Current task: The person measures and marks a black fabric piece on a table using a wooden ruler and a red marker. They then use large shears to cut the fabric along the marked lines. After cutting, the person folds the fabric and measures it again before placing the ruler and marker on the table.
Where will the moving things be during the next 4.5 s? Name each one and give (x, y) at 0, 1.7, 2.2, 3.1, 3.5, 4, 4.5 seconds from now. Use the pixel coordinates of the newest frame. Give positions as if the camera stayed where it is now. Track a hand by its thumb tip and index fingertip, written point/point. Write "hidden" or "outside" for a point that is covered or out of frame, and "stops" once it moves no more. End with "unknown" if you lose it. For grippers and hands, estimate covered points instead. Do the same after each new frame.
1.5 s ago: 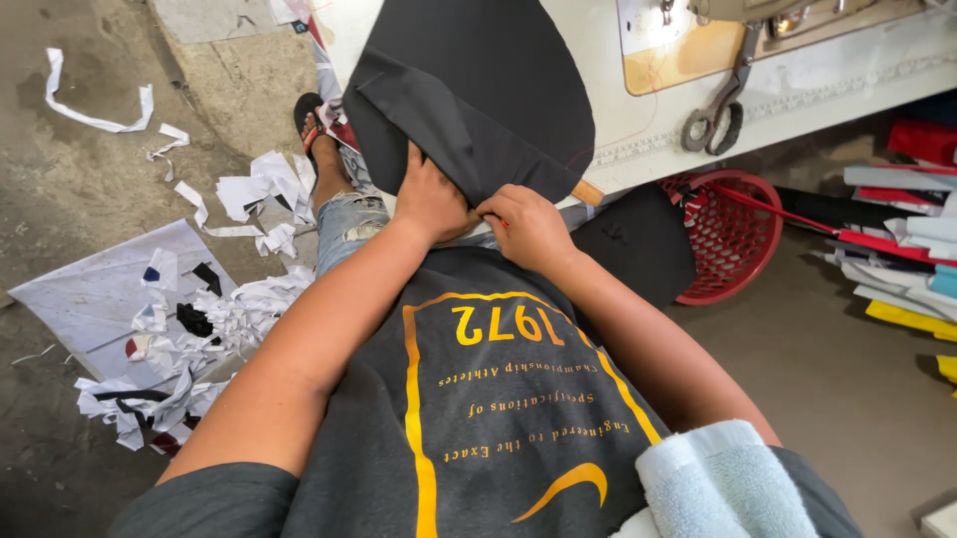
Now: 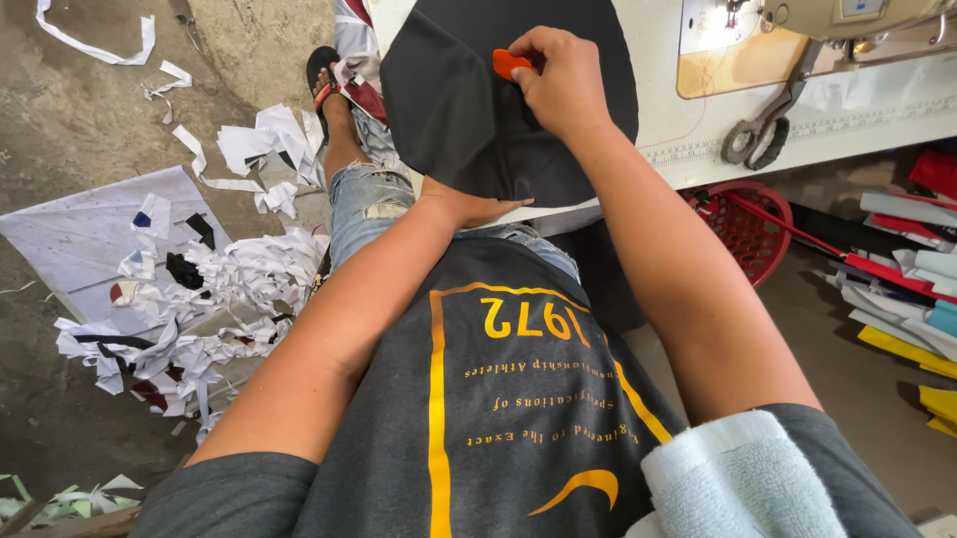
black fabric piece: (501, 97) (487, 96) (467, 125) (475, 127) (475, 125) (471, 121) (464, 118)
red-orange chalk marker: (510, 64) (598, 110) (576, 149) (697, 240) hidden hidden hidden
left hand: (467, 179)/(512, 155) (528, 189)/(511, 155) (536, 211)/(508, 154) (531, 219)/(520, 160) stops
right hand: (521, 76)/(513, 60) (580, 113)/(577, 110) (571, 157)/(566, 129) (703, 237)/(695, 232) (579, 236)/(597, 212) (505, 211)/(513, 186) (556, 132)/(555, 125)

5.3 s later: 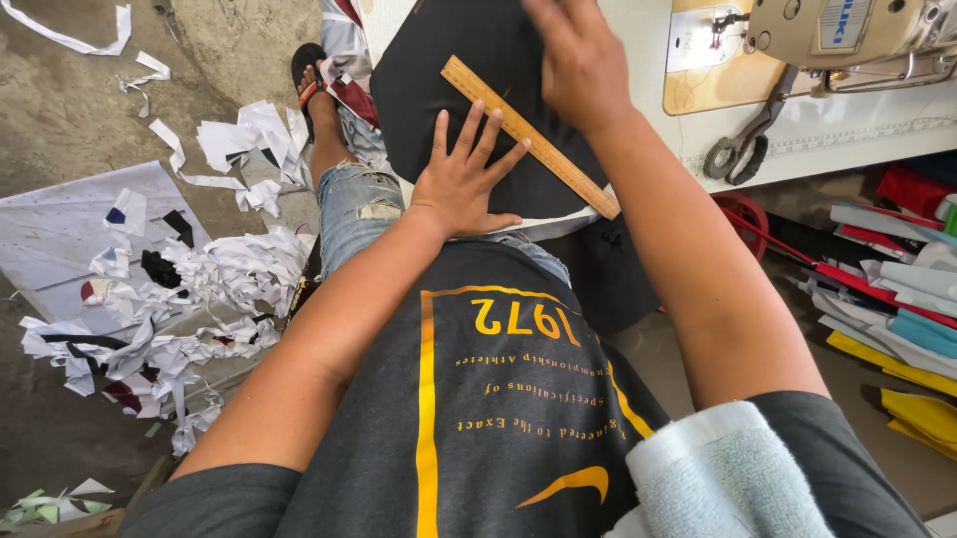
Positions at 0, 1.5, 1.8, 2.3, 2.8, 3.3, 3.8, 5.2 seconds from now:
black fabric piece: (478, 102) (536, 87) (519, 93) (513, 95) (524, 86) (524, 86) (525, 76) (513, 71)
wooden ruler: (529, 138) (654, 225) (575, 170) (548, 173) (551, 171) (572, 177) (567, 174) (563, 177)
red-orange chalk marker: hidden (576, 306) (518, 292) (506, 284) (504, 285) hidden hidden (602, 183)
left hand: (520, 224)/(530, 140) (516, 184)/(524, 117) (477, 105)/(489, 35) (468, 111)/(479, 22) (561, 195)/(600, 157) (568, 196)/(600, 154) (565, 181)/(596, 149) (565, 169)/(580, 163)
right hand: (553, 43)/(534, 21) (575, 281)/(588, 282) (509, 270)/(523, 270) (496, 264)/(509, 265) (493, 263)/(503, 270) (580, 213)/(584, 218) (581, 198)/(586, 208) (595, 190)/(610, 182)

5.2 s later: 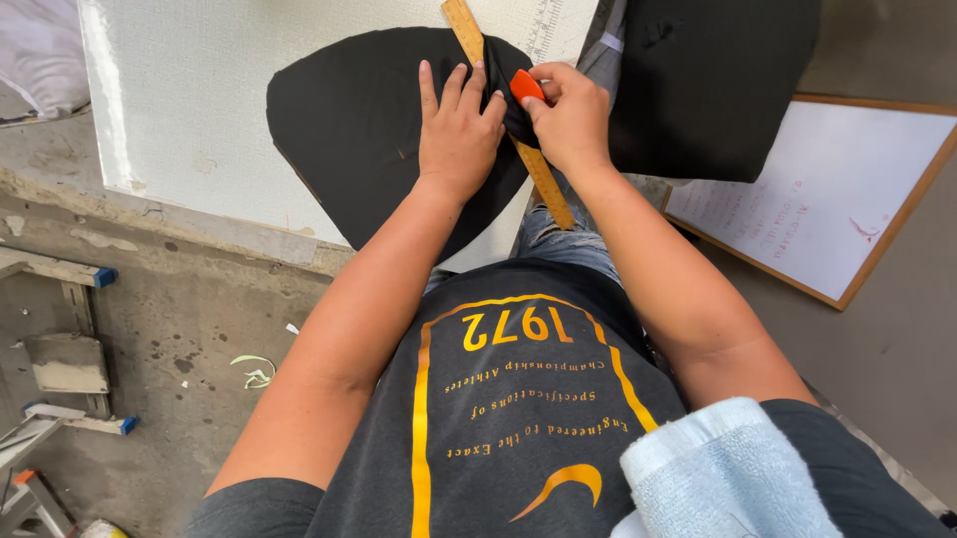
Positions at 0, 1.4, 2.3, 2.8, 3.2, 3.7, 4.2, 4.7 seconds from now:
black fabric piece: (389, 138) (388, 141) (389, 138) (410, 142) stops
wooden ruler: (508, 117) (509, 115) (505, 108) (449, 140) (391, 166) (387, 160) (392, 169) (394, 165)
red-orange chalk marker: (525, 87) (548, 92) (575, 193) (536, 221) (462, 245) hidden hidden hidden
left hand: (496, 116)/(495, 100) (496, 106)/(496, 102) (501, 99)/(553, 51) (439, 154)/(409, 118) (405, 178)/(378, 149) (406, 187)/(379, 155) (410, 197)/(379, 153) (406, 190)/(381, 147)
right hand: (528, 97)/(527, 77) (545, 102)/(544, 90) (545, 202)/(562, 196) (506, 233)/(513, 231) (444, 265)/(452, 230) (434, 262)/(444, 222) (524, 113)/(534, 112) (532, 101)/(532, 101)

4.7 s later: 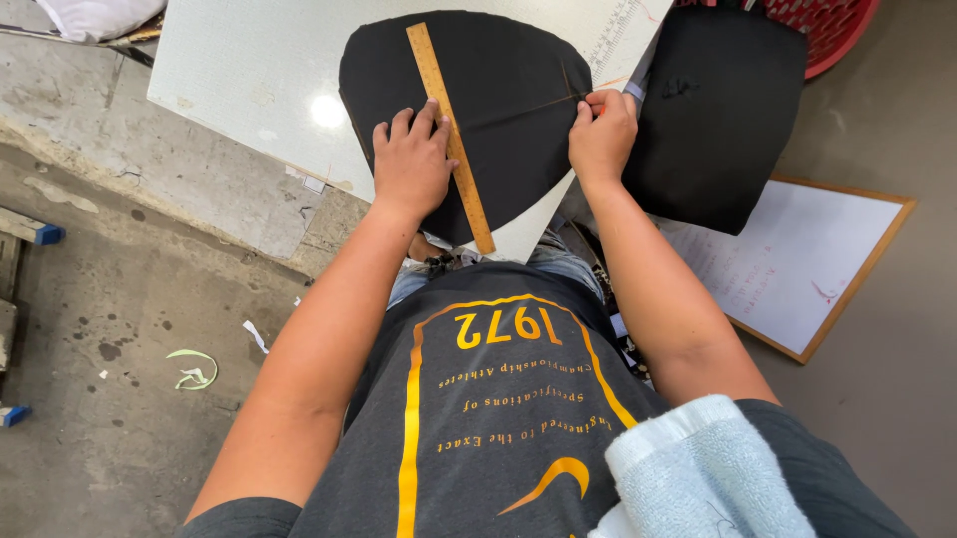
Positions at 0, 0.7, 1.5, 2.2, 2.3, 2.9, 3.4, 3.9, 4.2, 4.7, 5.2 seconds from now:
black fabric piece: (467, 120) (468, 117) (465, 115) (463, 115) (464, 115) (465, 116) (464, 113) (466, 117) (461, 118) (417, 112) (410, 114)
wooden ruler: (450, 138) (452, 138) (449, 140) (478, 233) (478, 238) (476, 240) (476, 241) (476, 240) (476, 242) (477, 242) (487, 249)
red-orange chalk marker: hidden hidden (582, 108) (491, 168) (492, 164) (494, 140) (466, 115) (578, 159) (548, 153) (488, 140) hidden
left hand: (455, 164)/(443, 117) (455, 163)/(444, 117) (456, 163)/(446, 102) (437, 135)/(437, 140) (436, 136)/(444, 132) (440, 138)/(448, 131) (441, 137)/(450, 127) (441, 140)/(451, 125) (438, 141)/(447, 126) (430, 134)/(440, 89) (415, 127)/(401, 99)
right hand: (586, 106)/(588, 105) (588, 102)/(595, 85) (559, 106)/(569, 103) (469, 176)/(464, 151) (470, 197)/(455, 155) (501, 153)/(484, 118) (471, 120)/(465, 94) (579, 160)/(576, 140) (584, 102)/(593, 102) (457, 140)/(466, 134) (395, 188)/(401, 175)

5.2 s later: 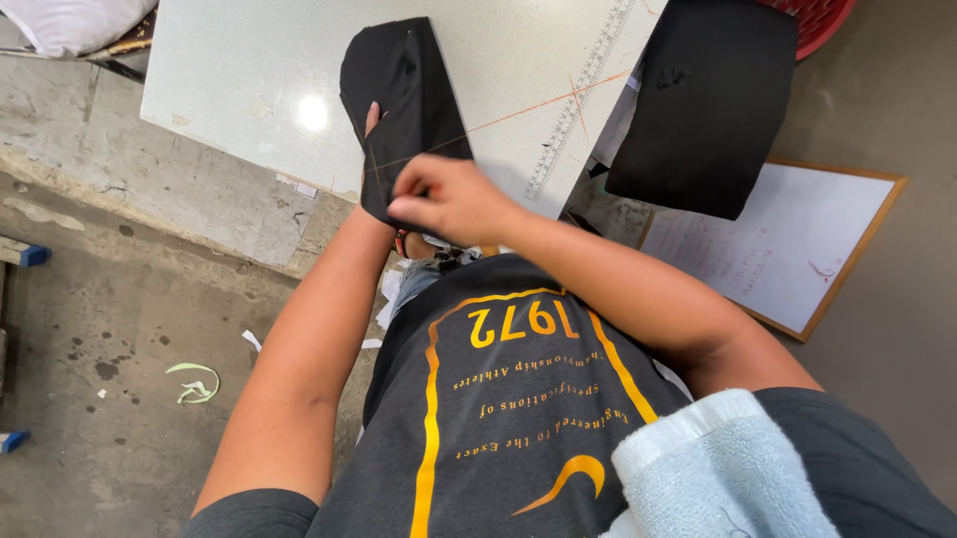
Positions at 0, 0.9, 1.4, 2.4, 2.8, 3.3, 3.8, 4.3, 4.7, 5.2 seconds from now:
black fabric piece: (407, 120) (415, 137) (410, 135) (422, 128) (417, 119) (458, 107) (487, 103) (487, 103) (493, 110) (483, 116)
wooden ruler: (489, 250) (492, 245) (490, 242) (490, 241) (450, 143) (450, 142) (451, 146) (451, 137) (637, 15) outside
red-orange chalk marker: hidden hidden (466, 120) (519, 172) (521, 182) (542, 120) (566, 53) outside stops
left hand: (410, 131)/(394, 103) (400, 136)/(383, 109) (380, 108)/(399, 112) (450, 125)/(446, 111) (470, 128)/(452, 118) (457, 149)/(439, 126) (469, 152)/(438, 129) (461, 132)/(447, 137) (442, 149)/(420, 153) (415, 181)/(407, 195)
right hand: (401, 199)/(405, 185) (471, 160)/(479, 148) (471, 127)/(468, 107) (530, 176)/(505, 153) (496, 196)/(508, 191) (507, 175)/(484, 155) (599, 75)/(609, 51) (551, 153)/(546, 134) (667, 76)/(673, 44) outside

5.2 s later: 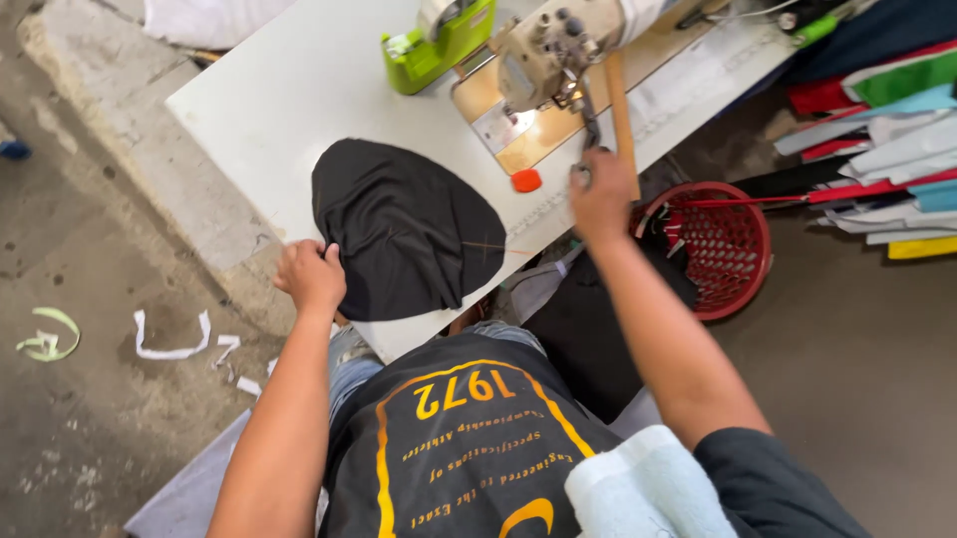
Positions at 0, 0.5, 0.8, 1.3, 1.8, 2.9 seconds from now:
black fabric piece: (407, 227) (364, 237) (332, 191) (368, 216) stops
wooden ruler: (621, 120) (619, 139) stops
left hand: (335, 247)/(322, 254) (322, 208)/(312, 221) (233, 181)/(229, 195) (417, 279)/(392, 240) (419, 279)/(392, 238) (413, 278)/(368, 239)
right hand: (571, 181)/(590, 158) (507, 289)/(510, 275) (548, 324)/(551, 312) (579, 429)/(588, 423) (549, 425)/(552, 415) (564, 193)/(557, 162)

